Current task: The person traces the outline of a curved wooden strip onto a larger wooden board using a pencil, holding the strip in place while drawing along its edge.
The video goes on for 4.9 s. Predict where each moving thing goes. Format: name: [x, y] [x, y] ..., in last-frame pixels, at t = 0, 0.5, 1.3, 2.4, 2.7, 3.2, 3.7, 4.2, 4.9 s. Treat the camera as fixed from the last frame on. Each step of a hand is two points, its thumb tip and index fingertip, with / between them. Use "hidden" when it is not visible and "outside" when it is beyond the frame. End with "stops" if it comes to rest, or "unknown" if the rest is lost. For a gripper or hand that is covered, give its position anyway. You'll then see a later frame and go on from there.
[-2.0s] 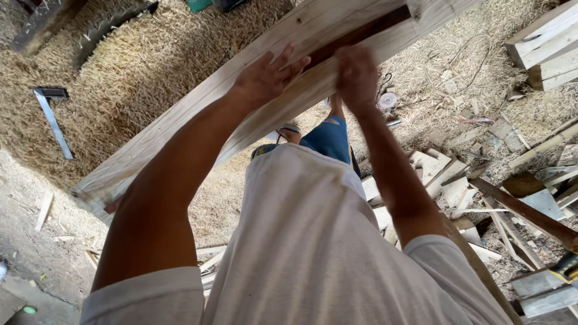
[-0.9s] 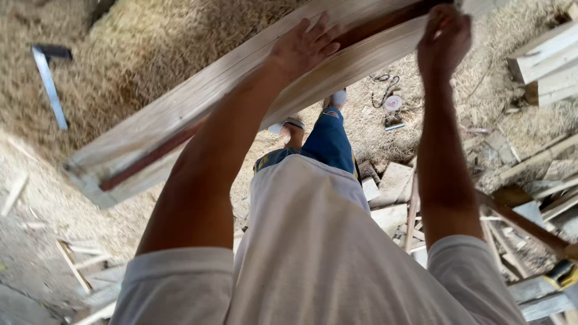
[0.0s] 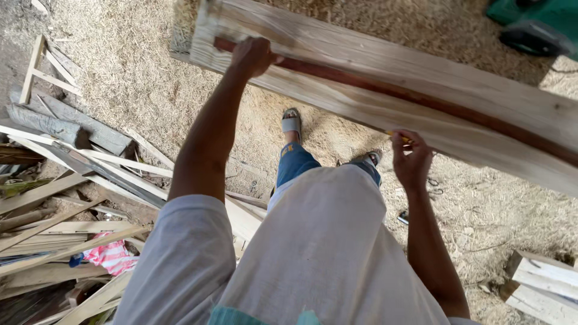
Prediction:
curved reddish-brown wooden strip: [402, 93] [354, 91] [364, 93] [383, 99] [394, 101] [414, 106] [392, 97] [380, 94] [379, 95]
yellow pencil: [400, 137] [226, 80] hidden [337, 104] [416, 128] [350, 104] [487, 139] hidden hidden
left hand: [286, 62]/[266, 65] [278, 67]/[277, 62] [276, 79]/[275, 64] [293, 79]/[281, 62] [293, 74]/[290, 62] [357, 85]/[387, 94] [351, 82]/[377, 89] [348, 82]/[382, 93] [337, 87]/[381, 94]
right hand: [396, 135]/[395, 132] [232, 86]/[231, 78] [268, 96]/[265, 82] [333, 101]/[332, 93] [411, 121]/[411, 117] [347, 101]/[350, 97] [475, 138]/[470, 133] [347, 114]/[349, 105] [355, 120]/[358, 107]

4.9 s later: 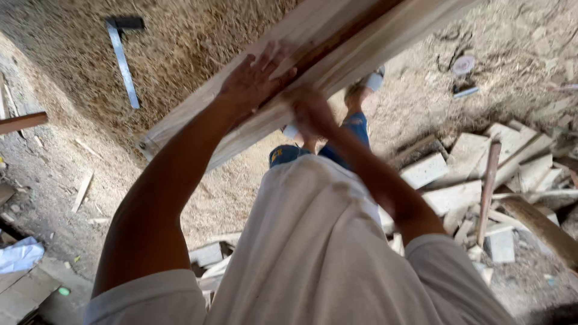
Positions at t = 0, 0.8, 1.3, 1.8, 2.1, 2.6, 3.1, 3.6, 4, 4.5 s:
curved reddish-brown wooden strip: [298, 67] [300, 71] [299, 71] [296, 16] [296, 16] [296, 16] [296, 16] [296, 16] [296, 16] [288, 18]
yellow pencil: hidden hidden [495, 27] [360, 89] [354, 86] outside outside outside outside outside
large pale wooden board: [316, 54] [316, 54] [316, 54] [316, 54] [316, 54] [298, 25] [308, 15] [308, 29] [303, 24] [312, 23]
left hand: [260, 97]/[296, 68] [250, 114]/[289, 76] [245, 117]/[278, 82] [334, 99]/[332, 98] [332, 94]/[327, 112] [304, 57]/[295, 63] [327, 76]/[292, 62] [328, 82]/[297, 64] [328, 80]/[297, 63] [281, 40]/[276, 49]
right hand: [304, 102]/[295, 91] [329, 86]/[327, 79] [524, 26]/[492, 34] [361, 84]/[350, 97] [360, 83]/[352, 84] outside outside outside outside outside

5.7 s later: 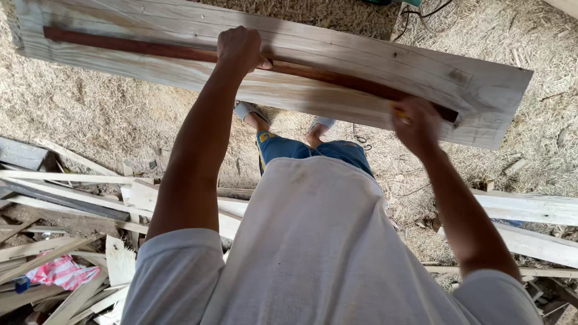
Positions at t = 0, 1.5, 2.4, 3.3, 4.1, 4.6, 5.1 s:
curved reddish-brown wooden strip: [271, 65] [272, 64] [262, 70] [276, 78] [275, 67] [284, 65] [280, 81]
yellow pencil: [403, 118] [419, 117] hidden hidden hidden [456, 120] [459, 143]
left hand: [269, 68]/[248, 58] [268, 74]/[257, 50] [268, 83]/[253, 64] [269, 86]/[258, 66] [265, 83]/[264, 64] [266, 72]/[264, 63] [251, 80]/[260, 74]
right hand: [390, 109]/[393, 107] [407, 110]/[410, 109] [179, 97]/[173, 91] [371, 118]/[370, 115] [443, 119]/[439, 112] [453, 111]/[456, 112] [455, 124]/[454, 132]

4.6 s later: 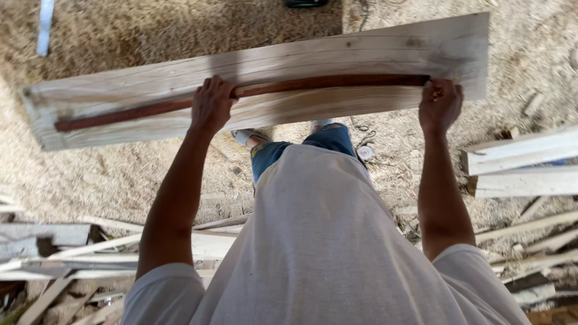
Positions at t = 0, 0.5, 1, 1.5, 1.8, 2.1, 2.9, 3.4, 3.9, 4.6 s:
curved reddish-brown wooden strip: [246, 91] [251, 105] [247, 108] [247, 101] [238, 100] [228, 102] [245, 102] [221, 104] [223, 101] [235, 103]
yellow pencil: [435, 94] [444, 115] [433, 103] [433, 103] [434, 101] [426, 105] [425, 109] [425, 110] [426, 107] [431, 103]
left hand: [236, 100]/[232, 93] [226, 110]/[231, 103] [221, 118]/[220, 110] [163, 114]/[176, 128] [157, 108]/[171, 123] [155, 109]/[169, 122] [175, 105]/[176, 119] [156, 110]/[163, 119] [157, 107]/[162, 118] [160, 112]/[166, 123]
right hand: [430, 85]/[433, 86] [435, 97]/[437, 106] [426, 96]/[425, 99] [426, 95]/[426, 95] [426, 91]/[428, 88] [419, 94]/[419, 92] [420, 100]/[422, 100] [418, 98]/[419, 102] [418, 94]/[419, 99] [423, 92]/[425, 95]

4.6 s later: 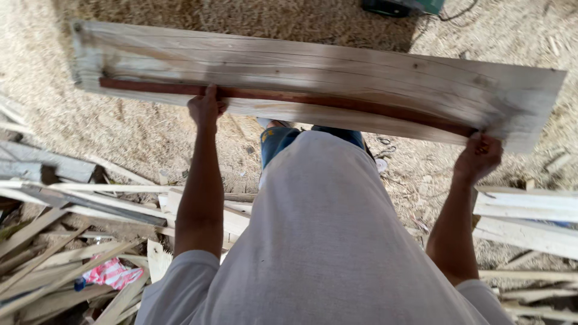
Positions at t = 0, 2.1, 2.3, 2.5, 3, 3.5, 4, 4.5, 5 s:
curved reddish-brown wooden strip: [291, 97] [283, 97] [281, 96] [281, 100] [275, 100] [280, 98] [278, 100] [276, 99] [281, 99]
yellow pencil: [482, 149] hidden hidden hidden hidden [480, 154] [474, 157] [500, 155] [457, 146]
left hand: [213, 85]/[215, 97] [179, 86]/[146, 94] [160, 84]/[156, 99] [159, 87]/[164, 100] [159, 85]/[158, 99] [225, 96]/[170, 91] [226, 98]/[168, 89] [222, 99]/[169, 93] [224, 96]/[164, 90]
right hand: [478, 136]/[479, 139] [489, 147]/[492, 154] [484, 143]/[475, 145] [482, 141]/[472, 142] [477, 141]/[475, 138] [472, 135]/[474, 140] [470, 142]/[469, 147] [497, 148]/[491, 141] [450, 139]/[451, 137]

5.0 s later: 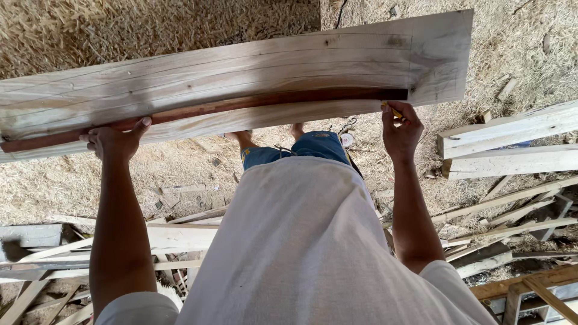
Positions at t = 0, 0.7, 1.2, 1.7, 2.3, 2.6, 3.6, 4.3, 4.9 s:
curved reddish-brown wooden strip: [217, 107] [209, 103] [208, 102] [215, 111] [112, 151] [109, 158] [155, 138] [159, 138] [183, 137]
yellow pencil: [396, 113] [343, 127] [361, 110] [76, 169] hidden hidden [243, 101] [243, 104] hidden
left hand: [150, 121]/[85, 132] [156, 121]/[103, 130] [152, 116]/[106, 119] [147, 132]/[116, 139] [155, 139]/[138, 126] [150, 148]/[131, 131] [34, 163]/[24, 164] [35, 163]/[30, 163] [31, 149]/[27, 146]
right hand: [387, 108]/[388, 106] [333, 116]/[331, 109] [351, 108]/[354, 105] [74, 171]/[63, 166] [59, 172]/[45, 171] [50, 181]/[47, 177] [248, 128]/[243, 113] [244, 129]/[240, 114] [260, 139]/[264, 123]

